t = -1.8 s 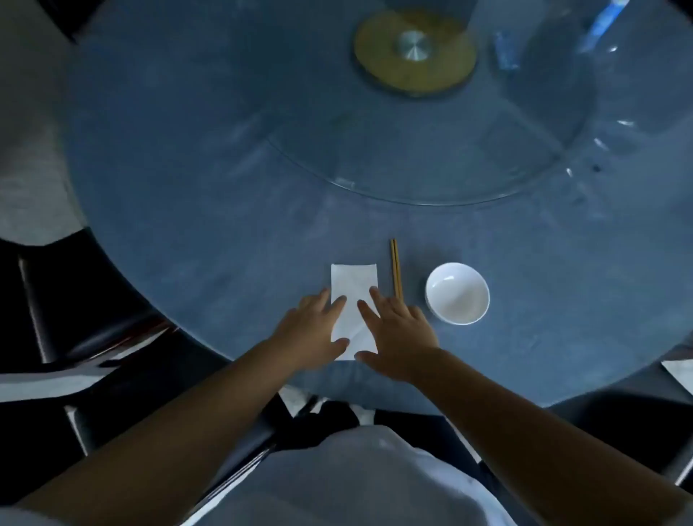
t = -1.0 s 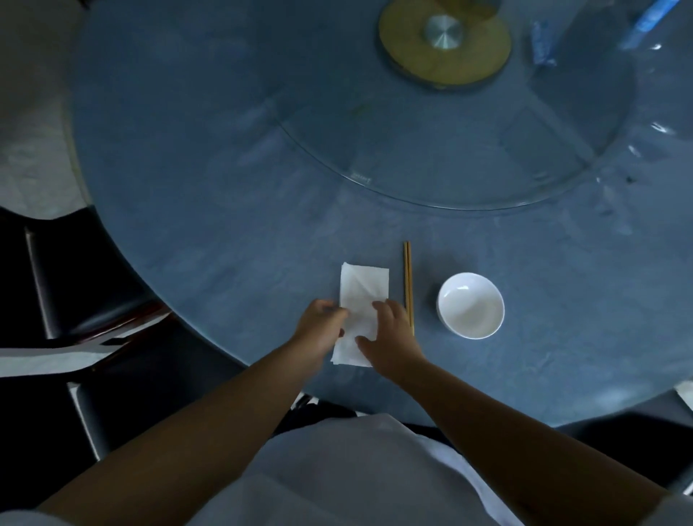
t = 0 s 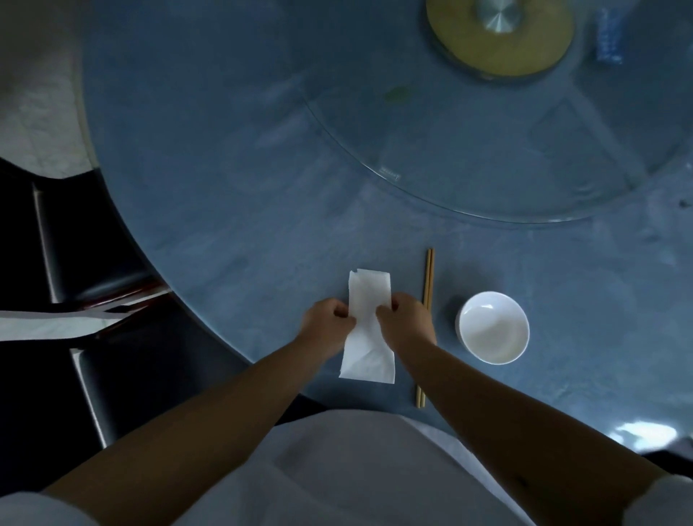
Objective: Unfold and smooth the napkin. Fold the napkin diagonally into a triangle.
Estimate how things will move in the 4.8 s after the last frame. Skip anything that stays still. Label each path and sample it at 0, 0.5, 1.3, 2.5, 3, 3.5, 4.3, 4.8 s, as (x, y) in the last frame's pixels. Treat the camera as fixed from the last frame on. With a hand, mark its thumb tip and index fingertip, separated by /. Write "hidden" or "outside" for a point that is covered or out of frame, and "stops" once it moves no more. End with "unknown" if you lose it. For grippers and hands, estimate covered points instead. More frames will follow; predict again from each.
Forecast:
white paper napkin: (368, 325) (344, 294) (301, 311) (326, 303) (324, 308) stops
left hand: (352, 317)/(351, 318) (328, 292)/(325, 290) (283, 299)/(279, 288) (299, 345)/(292, 304) (312, 387)/(303, 334) (319, 319)/(302, 278) (301, 358)/(274, 298) (291, 284)/(282, 259)
right hand: (381, 308)/(380, 313) (355, 282)/(347, 280) (307, 288)/(311, 292) (365, 309)/(379, 301) (363, 312)/(378, 298) (326, 314)/(332, 272) (342, 347)/(347, 304) (364, 320)/(381, 299)

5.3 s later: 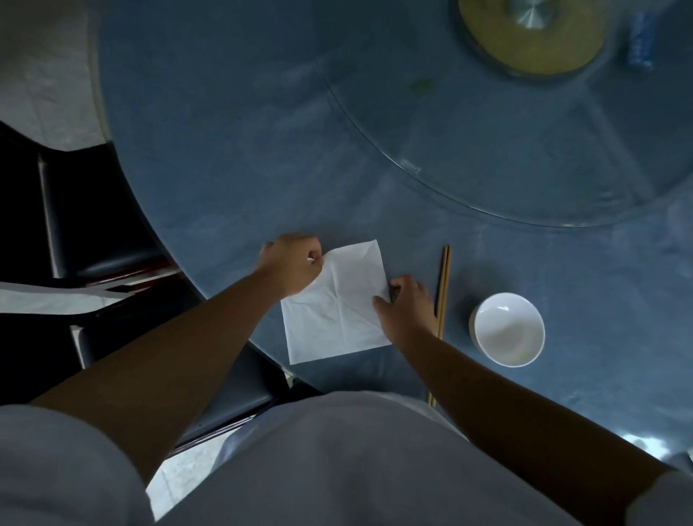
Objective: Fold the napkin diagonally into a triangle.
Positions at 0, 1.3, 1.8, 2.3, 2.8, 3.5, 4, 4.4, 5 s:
white paper napkin: (337, 303) (292, 278) (290, 275) (290, 277) (308, 297) (303, 290) stops
left hand: (317, 257)/(313, 261) (296, 368)/(298, 328) (278, 328)/(287, 323) (296, 341)/(295, 320) (293, 339)/(296, 330) (270, 292)/(270, 303) (270, 289)/(267, 298) (265, 288)/(263, 298) (278, 297)/(259, 279)
right hand: (377, 297)/(389, 289) (335, 326)/(334, 312) (339, 324)/(336, 311) (327, 316)/(329, 320) (335, 321)/(335, 323) (323, 265)/(321, 265) (318, 264)/(323, 266) (317, 263)/(324, 266) (323, 275)/(333, 246)

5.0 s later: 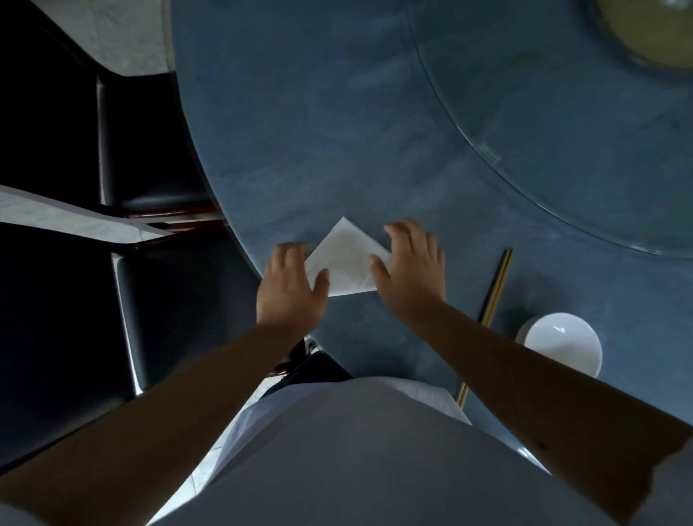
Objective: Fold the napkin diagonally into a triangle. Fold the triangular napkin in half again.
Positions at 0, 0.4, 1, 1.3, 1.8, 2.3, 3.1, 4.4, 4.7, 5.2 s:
white paper napkin: (346, 264) (345, 262) (345, 267) (345, 266) (350, 269) (350, 269) (348, 272) (354, 263) (365, 284) (354, 241)
left hand: (324, 271)/(306, 248) (351, 341)/(331, 288) (305, 315)/(274, 282) (280, 291)/(272, 289) (282, 295)/(276, 294) (352, 333)/(339, 283) (306, 322)/(263, 294) (325, 222)/(332, 219) (361, 230)/(365, 228) (341, 191)/(344, 191)
right hand: (374, 256)/(390, 228) (355, 327)/(360, 280) (398, 312)/(417, 277) (414, 276)/(417, 280) (419, 284)/(421, 290) (367, 306)/(377, 266) (394, 332)/(410, 286) (355, 271)/(361, 262) (360, 280)/(359, 269) (395, 273)/(398, 268)

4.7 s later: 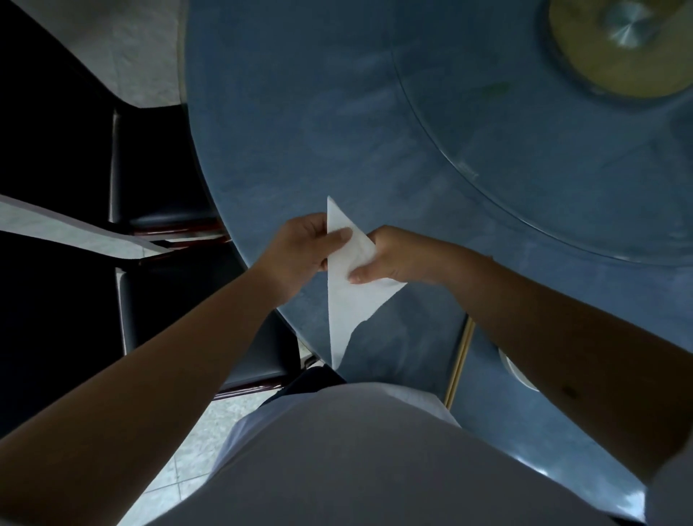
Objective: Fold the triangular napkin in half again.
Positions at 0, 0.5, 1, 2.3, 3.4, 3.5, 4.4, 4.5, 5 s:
white paper napkin: (353, 284) (345, 249) (342, 250) (341, 249) (332, 274) (333, 275) (336, 271) stops
left hand: (347, 232)/(351, 231) (332, 202)/(335, 202) (335, 281)/(328, 234) (325, 317)/(325, 318) (331, 266)/(329, 264) (327, 254)/(327, 258) (314, 235)/(309, 247) (314, 235)/(310, 247) (314, 225)/(314, 233)
right hand: (348, 279)/(346, 271) (383, 277)/(385, 272) (374, 269)/(379, 243) (368, 306)/(371, 269) (348, 276)/(365, 284) (350, 275)/(366, 281) (381, 282)/(379, 286) stops

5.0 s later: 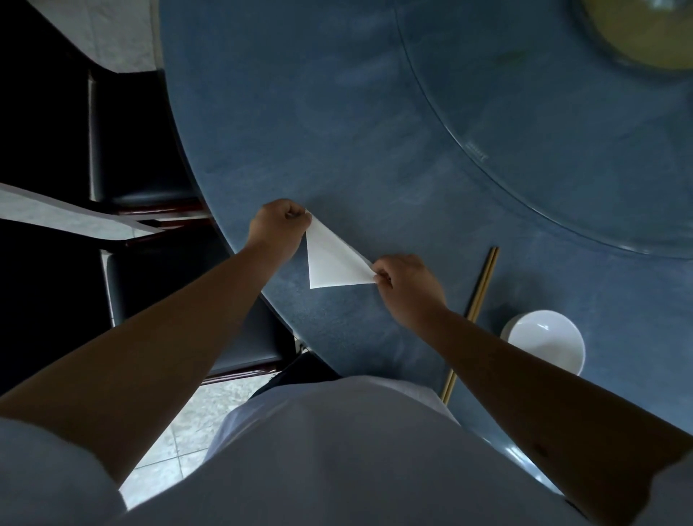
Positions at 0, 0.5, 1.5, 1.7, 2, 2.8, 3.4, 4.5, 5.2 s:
left hand: (307, 212)/(307, 220) (304, 209)/(306, 217) (304, 242)/(304, 234) (335, 275)/(334, 243) (328, 271)/(322, 228) (316, 281)/(308, 216) (304, 227)/(312, 208) (314, 224)/(318, 215) (322, 220)/(326, 201)
right hand: (382, 274)/(376, 277) (381, 273)/(376, 273) (379, 279)/(379, 264) (355, 308)/(357, 262) (357, 321)/(364, 273) (379, 324)/(383, 280) (375, 274)/(385, 256) (377, 276)/(383, 258) (335, 259)/(354, 257)

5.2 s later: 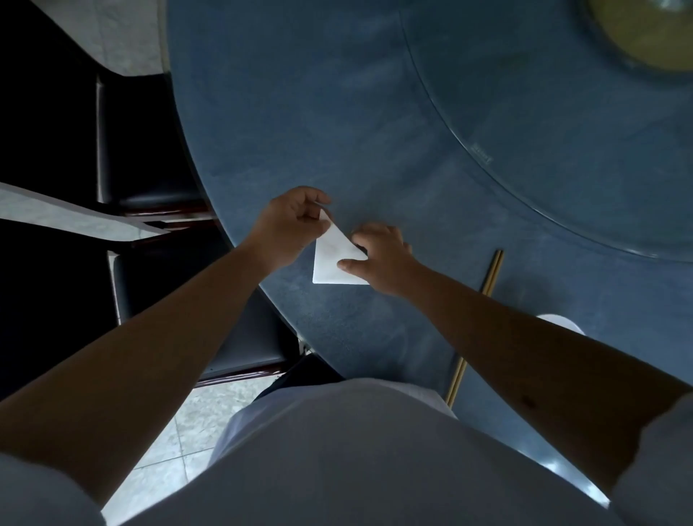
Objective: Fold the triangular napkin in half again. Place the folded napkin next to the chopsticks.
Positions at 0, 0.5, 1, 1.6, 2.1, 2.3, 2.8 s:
white paper napkin: (336, 257) (361, 266) (368, 270) (416, 301) (424, 314) (427, 323) (425, 330)
left hand: (327, 223)/(330, 204) (354, 224)/(356, 229) (370, 213)/(365, 224) (440, 245)/(434, 253) (457, 270)/(450, 276) (461, 283)/(452, 286) (462, 289)/(453, 289)
right hand: (339, 262)/(358, 260) (365, 261)/(370, 270) (398, 302)/(385, 315) (432, 353)/(420, 365) (430, 365)/(416, 373) (428, 373)/(418, 379) (427, 379)/(416, 391)

